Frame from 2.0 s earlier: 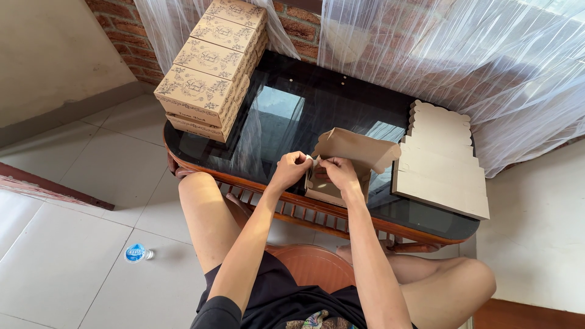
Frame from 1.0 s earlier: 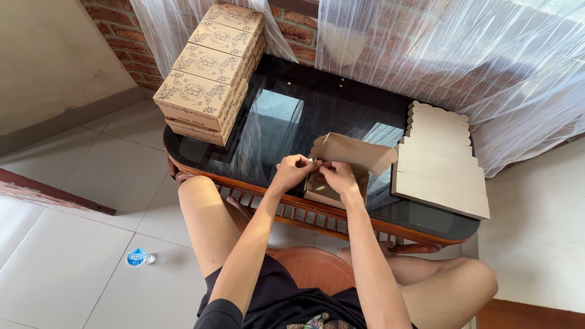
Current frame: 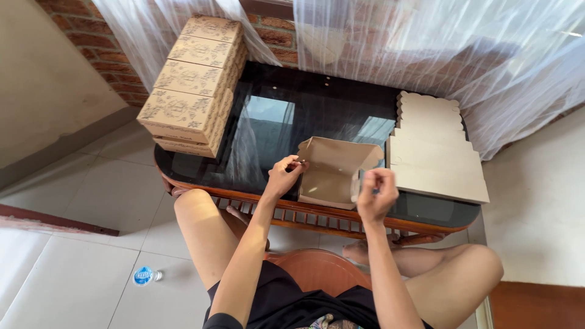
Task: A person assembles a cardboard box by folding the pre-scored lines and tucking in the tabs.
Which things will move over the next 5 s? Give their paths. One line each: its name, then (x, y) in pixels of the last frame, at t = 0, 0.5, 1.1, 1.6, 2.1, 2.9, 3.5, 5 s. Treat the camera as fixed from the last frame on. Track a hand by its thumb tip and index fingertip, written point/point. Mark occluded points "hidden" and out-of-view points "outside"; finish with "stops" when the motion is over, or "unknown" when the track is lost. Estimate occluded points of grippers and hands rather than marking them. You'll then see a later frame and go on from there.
left hand: (307, 165)/(302, 162) (306, 145)/(315, 142) (325, 145)/(314, 139) (367, 148)/(362, 145) (363, 151)/(363, 147) (364, 150)/(370, 137) (312, 129)/(319, 121) (324, 132)/(324, 135)
right hand: (371, 170)/(369, 173) (375, 156)/(368, 142) (369, 148)/(365, 152) (368, 151)/(367, 152) (376, 148)/(374, 144) (362, 168)/(364, 169) (359, 170)/(360, 168) (329, 132)/(327, 132)

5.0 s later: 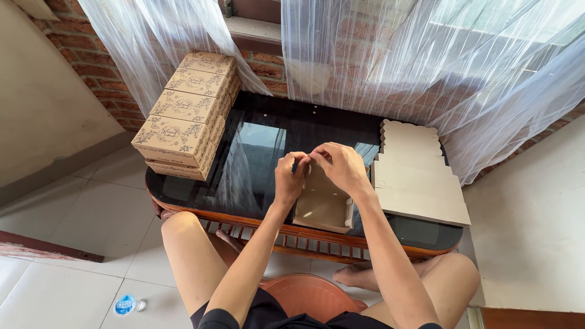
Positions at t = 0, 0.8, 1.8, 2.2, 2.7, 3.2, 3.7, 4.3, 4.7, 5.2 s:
open brown cardboard box: (324, 196) (324, 199) (332, 197) (335, 193) (340, 199) (339, 197) (338, 202) (340, 203) (337, 197) (335, 196)
left hand: (310, 157)/(311, 160) (313, 163)/(310, 164) (328, 172)/(321, 154) (314, 162)/(320, 155) (311, 163)/(321, 165) (321, 170)/(323, 163) (353, 176)/(355, 176) (361, 179)/(362, 177) (315, 167)/(316, 166) (307, 177)/(316, 162)
right hand: (314, 156)/(312, 157) (318, 161)/(320, 165) (345, 174)/(350, 146) (371, 171)/(368, 166) (378, 172)/(369, 170) (370, 176)/(372, 169) (365, 181)/(366, 181) (370, 181)/(368, 181) (371, 180)/(368, 180) (380, 178)/(376, 171)

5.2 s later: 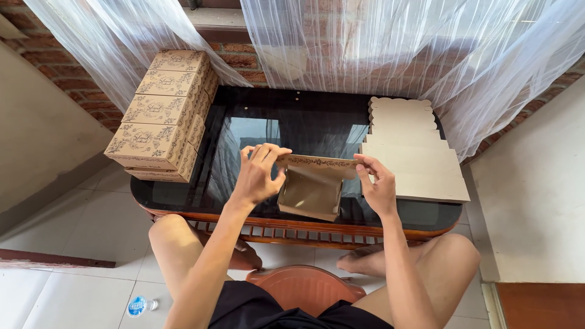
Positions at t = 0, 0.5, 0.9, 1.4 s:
left hand: (281, 170)/(288, 154) (306, 159)/(305, 157) (305, 163)/(306, 155) (370, 176)/(348, 162)
right hand: (358, 164)/(353, 156) (352, 172)/(351, 166) (351, 171)/(351, 165) (347, 177)/(348, 175)

